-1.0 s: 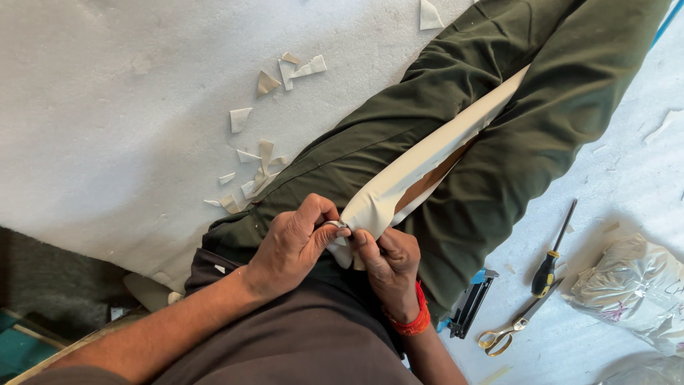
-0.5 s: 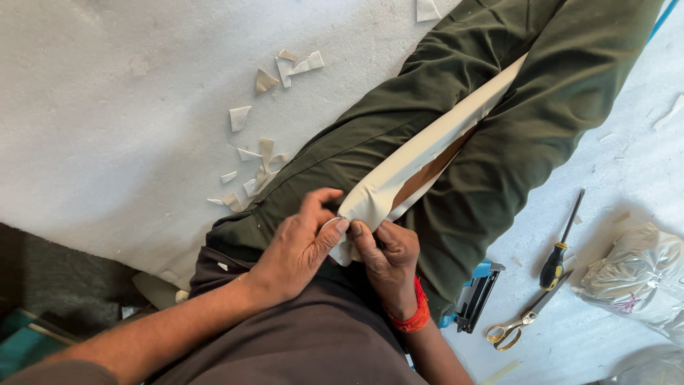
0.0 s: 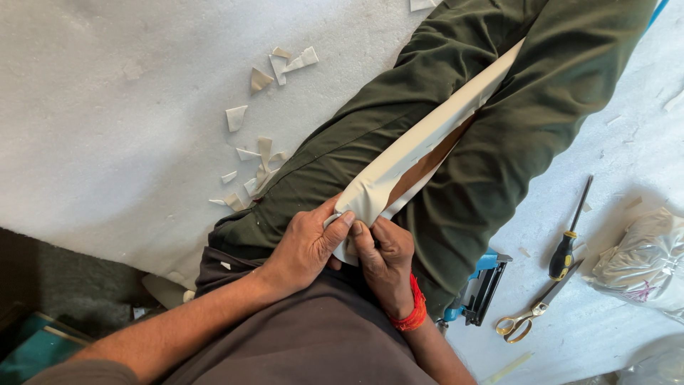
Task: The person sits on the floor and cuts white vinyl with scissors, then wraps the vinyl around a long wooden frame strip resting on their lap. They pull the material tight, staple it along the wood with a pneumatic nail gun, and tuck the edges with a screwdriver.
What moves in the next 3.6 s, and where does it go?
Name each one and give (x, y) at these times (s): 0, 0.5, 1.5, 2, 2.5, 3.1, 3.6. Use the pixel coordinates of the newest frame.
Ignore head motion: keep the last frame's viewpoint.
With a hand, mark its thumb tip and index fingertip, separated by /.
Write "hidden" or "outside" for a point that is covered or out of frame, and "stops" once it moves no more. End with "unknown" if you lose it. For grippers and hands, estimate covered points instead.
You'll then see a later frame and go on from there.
wooden frame strip wrapped in white vinyl: (422, 150) (414, 148) (421, 141) (428, 136) stops
blue pneumatic nail gun: (481, 287) (481, 287) (425, 291) (399, 276) (404, 275) (393, 269) (498, 301)
left hand: (350, 217)/(361, 200) (347, 211)/(348, 217) (352, 218)/(354, 210) (355, 227)/(359, 198) (354, 229)/(362, 203) (348, 220)/(352, 213) (345, 214)/(364, 152)
right hand: (356, 223)/(350, 227) (474, 278)/(473, 273) (406, 322)/(416, 312) (384, 320)/(395, 313) (388, 317)/(395, 313) (380, 314)/(389, 309) (471, 304)/(484, 307)

